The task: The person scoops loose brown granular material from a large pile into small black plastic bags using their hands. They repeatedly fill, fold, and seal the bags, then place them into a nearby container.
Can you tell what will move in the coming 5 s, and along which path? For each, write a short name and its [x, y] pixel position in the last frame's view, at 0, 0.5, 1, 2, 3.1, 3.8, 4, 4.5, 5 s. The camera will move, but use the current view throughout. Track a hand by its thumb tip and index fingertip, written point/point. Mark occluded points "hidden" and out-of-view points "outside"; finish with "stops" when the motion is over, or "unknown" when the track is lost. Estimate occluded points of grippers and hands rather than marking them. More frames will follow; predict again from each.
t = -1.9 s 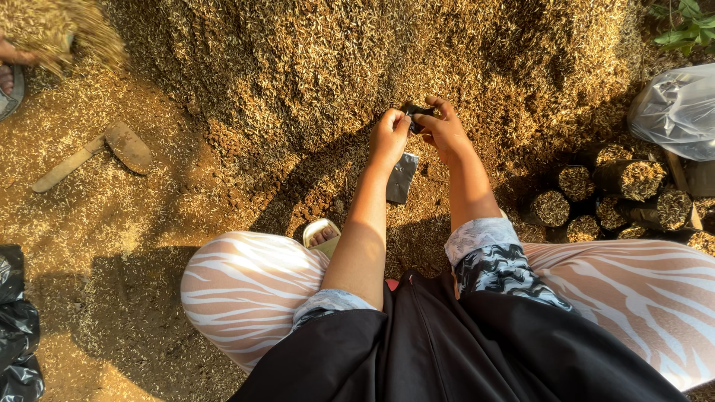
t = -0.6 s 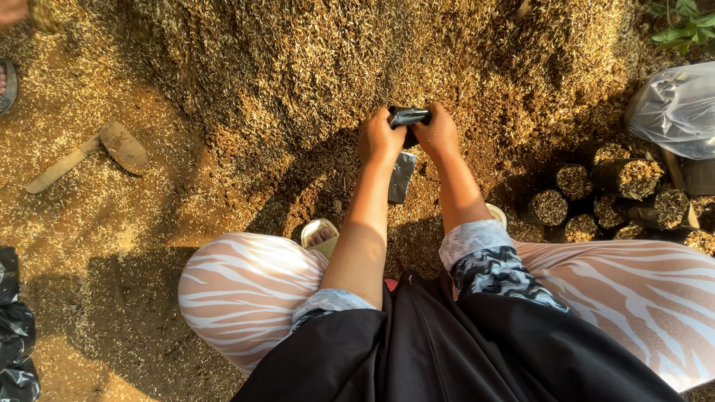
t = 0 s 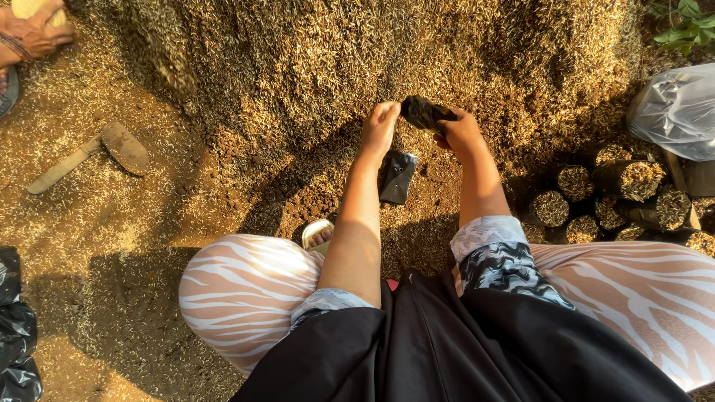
small black plastic bag: [426, 114] [404, 114] [401, 108] [407, 108] [418, 114] [425, 109] [421, 118] [407, 136] [427, 126]
left hand: [400, 104]/[401, 109] [376, 124]/[377, 132] [378, 122]/[380, 128] [377, 119]/[378, 116] [395, 115]/[393, 110] [396, 129]/[402, 126] [396, 102]/[396, 116] [391, 121]/[391, 121] [430, 138]/[418, 120]
right hand: [439, 123]/[437, 114] [437, 98]/[439, 105] [406, 120]/[418, 105] [433, 126]/[435, 119] [424, 96]/[419, 102] [426, 105]/[420, 106] [407, 138]/[410, 144] [407, 142]/[403, 148] [450, 115]/[428, 117]

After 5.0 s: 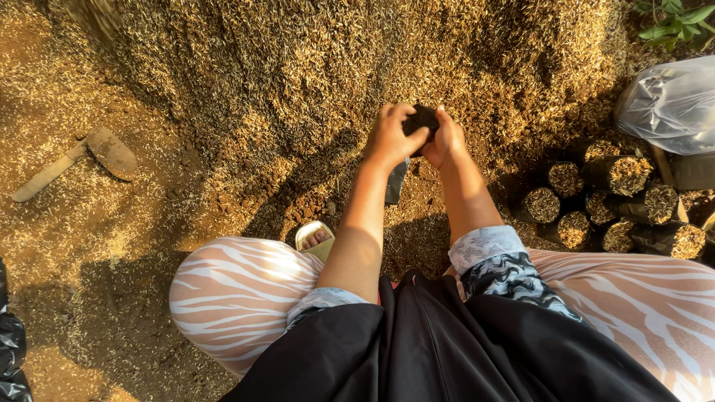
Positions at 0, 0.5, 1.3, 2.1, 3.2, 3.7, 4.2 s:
small black plastic bag: [420, 122] [405, 125] [408, 122] [418, 125] [432, 126] [431, 125] [430, 132]
left hand: [424, 134]/[411, 117] [392, 109]/[398, 118] [394, 113]/[394, 102] [405, 118]/[415, 122] [423, 119]/[413, 112] [421, 133]/[410, 117] [417, 135]/[415, 122]
right hand: [444, 110]/[421, 113] [426, 97]/[417, 106] [427, 111]/[435, 98] [420, 125]/[416, 109] [438, 98]/[441, 72] [432, 127]/[434, 110] [456, 98]/[487, 79]

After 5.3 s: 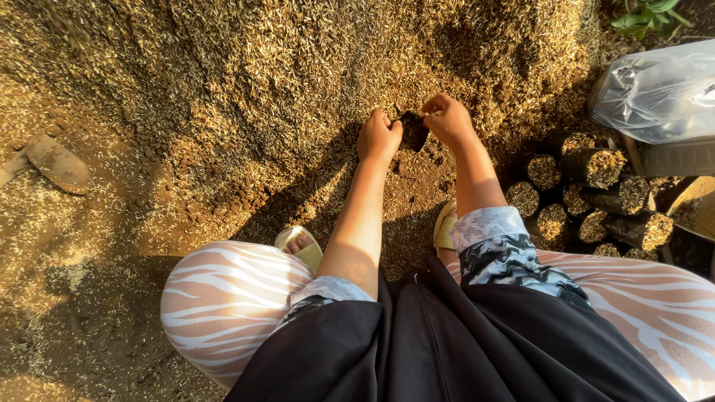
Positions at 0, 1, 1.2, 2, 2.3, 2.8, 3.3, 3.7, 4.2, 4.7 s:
left hand: [396, 126]/[388, 129] [407, 122]/[404, 127] [406, 122]/[403, 128] [407, 126]/[400, 131] [409, 121]/[400, 115] [394, 154]/[385, 155] [398, 116]/[400, 119] [396, 120]/[396, 127] [390, 113]/[391, 120] [406, 128]/[392, 116]
right hand: [429, 121]/[423, 108] [427, 154]/[407, 126] [423, 148]/[415, 137] [418, 146]/[406, 128] [419, 134]/[433, 156] [417, 129]/[420, 120] [420, 157]/[402, 124] [421, 152]/[399, 132] [424, 139]/[415, 136] [401, 104]/[425, 65]

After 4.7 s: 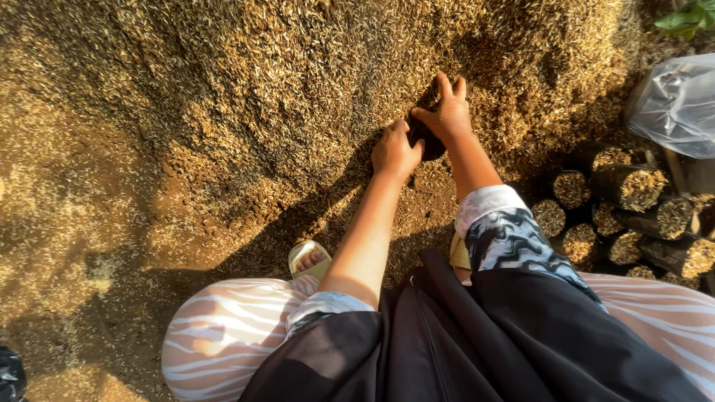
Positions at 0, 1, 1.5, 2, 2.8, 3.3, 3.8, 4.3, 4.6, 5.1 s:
small black plastic bag: [426, 135] [417, 140] [406, 147] [421, 141] [422, 135] [421, 141] [411, 147] [423, 144] stops
left hand: [420, 142]/[405, 129] [412, 159]/[406, 172] [419, 157]/[408, 178] [417, 149]/[401, 176] [412, 155]/[410, 165] [419, 149]/[405, 149] [414, 149]/[408, 159] [412, 145]/[406, 161] [406, 145]/[406, 160] [411, 152]/[410, 160]
right hand: [416, 115]/[442, 74] [434, 127]/[422, 118] [382, 116]/[398, 66] [411, 104]/[412, 85] [428, 160]/[412, 138] [430, 130]/[410, 123] [400, 112]/[392, 91] [422, 131]/[422, 117] [439, 156]/[422, 142] [439, 151]/[425, 137]

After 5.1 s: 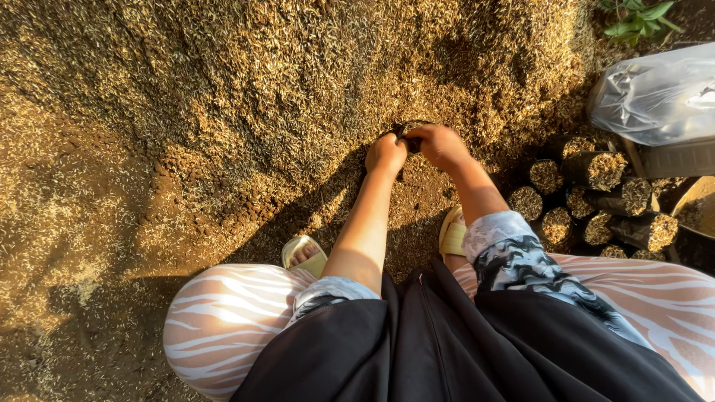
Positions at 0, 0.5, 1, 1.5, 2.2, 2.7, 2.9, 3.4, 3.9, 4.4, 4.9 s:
left hand: [401, 144]/[400, 153] [405, 146]/[399, 156] [406, 128]/[398, 127] [410, 133]/[400, 136] [409, 137]/[400, 142] [400, 138]/[395, 137] [401, 133]/[399, 136] [397, 130]/[399, 136] [412, 146]/[401, 152] [418, 143]/[401, 155] [412, 145]/[398, 152]
right hand: [427, 142]/[413, 130] [413, 147]/[427, 141] [420, 128]/[428, 118] [472, 111]/[505, 98] [413, 93]/[421, 79] [426, 128]/[419, 119] [432, 142]/[416, 128] [417, 163]/[407, 132] [422, 142]/[436, 143] [415, 111]/[426, 93] [409, 103]/[405, 94]

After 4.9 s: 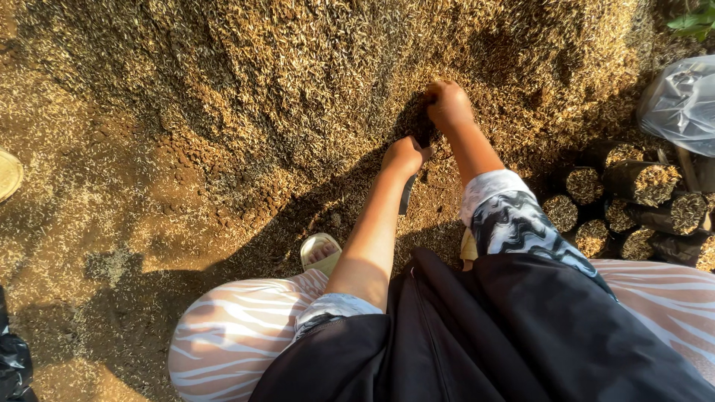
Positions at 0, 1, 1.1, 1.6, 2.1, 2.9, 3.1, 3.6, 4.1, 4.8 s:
small black plastic bag: [426, 134] [443, 139] [443, 139] [441, 141] [433, 135] [427, 142] [431, 143] [438, 140] stops
left hand: [433, 150]/[418, 157] [420, 147]/[423, 156] [422, 146]/[423, 157] [432, 134]/[428, 133] [430, 136]/[421, 133] [428, 147]/[416, 157] [425, 151]/[416, 157] [419, 147]/[420, 157] [430, 130]/[427, 126] [434, 140]/[422, 148]
right hand: [432, 105]/[428, 95] [441, 174]/[433, 138] [441, 176]/[431, 138] [449, 133]/[458, 127] [434, 109]/[442, 88] [438, 135]/[435, 124] [449, 134]/[437, 125] [439, 177]/[432, 138] [446, 133]/[456, 127] [439, 144]/[459, 140]

